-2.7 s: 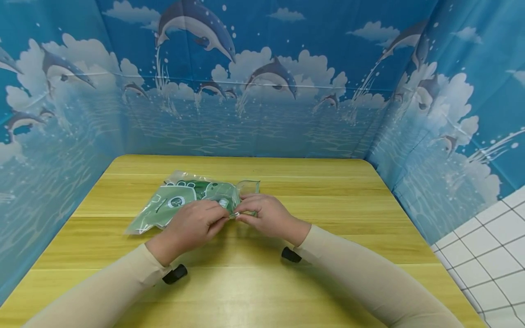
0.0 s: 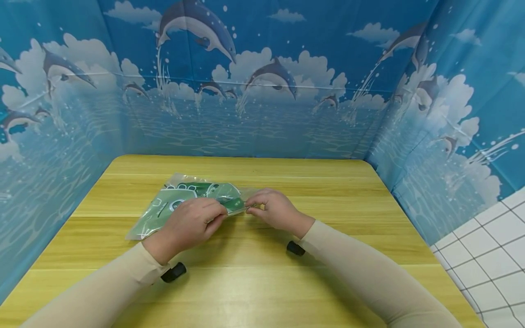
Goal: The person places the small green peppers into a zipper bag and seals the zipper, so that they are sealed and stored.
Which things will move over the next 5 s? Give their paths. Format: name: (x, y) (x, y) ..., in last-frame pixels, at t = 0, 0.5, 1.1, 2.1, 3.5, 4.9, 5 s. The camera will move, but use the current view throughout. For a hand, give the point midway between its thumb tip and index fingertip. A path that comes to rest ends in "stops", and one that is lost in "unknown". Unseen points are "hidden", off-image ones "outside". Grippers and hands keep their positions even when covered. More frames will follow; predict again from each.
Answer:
right hand: (254, 210) (256, 209) (259, 207) (263, 206) (266, 204) (269, 202) (270, 202)

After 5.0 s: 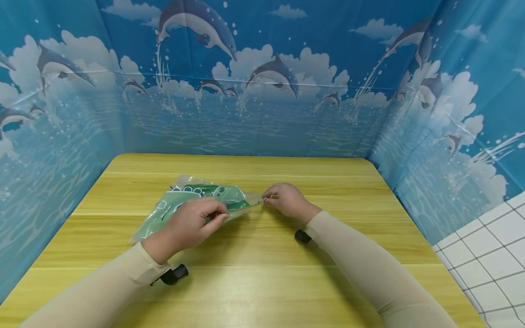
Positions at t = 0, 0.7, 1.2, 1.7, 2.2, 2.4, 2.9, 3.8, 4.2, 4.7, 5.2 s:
clear zipper bag with green cartoon print and peppers: (201, 200) (202, 201) (202, 201) (203, 201) (204, 200) (204, 200) (204, 200) (205, 205) (206, 208) (207, 211) (207, 215)
left hand: (235, 217) (235, 217) (234, 217) (234, 217) (234, 217) (234, 218) (235, 218) (240, 226) (245, 235) (251, 245) (254, 251)
right hand: (271, 201) (273, 199) (274, 199) (276, 198) (277, 197) (277, 197) (277, 196) (277, 191) (277, 189) stops

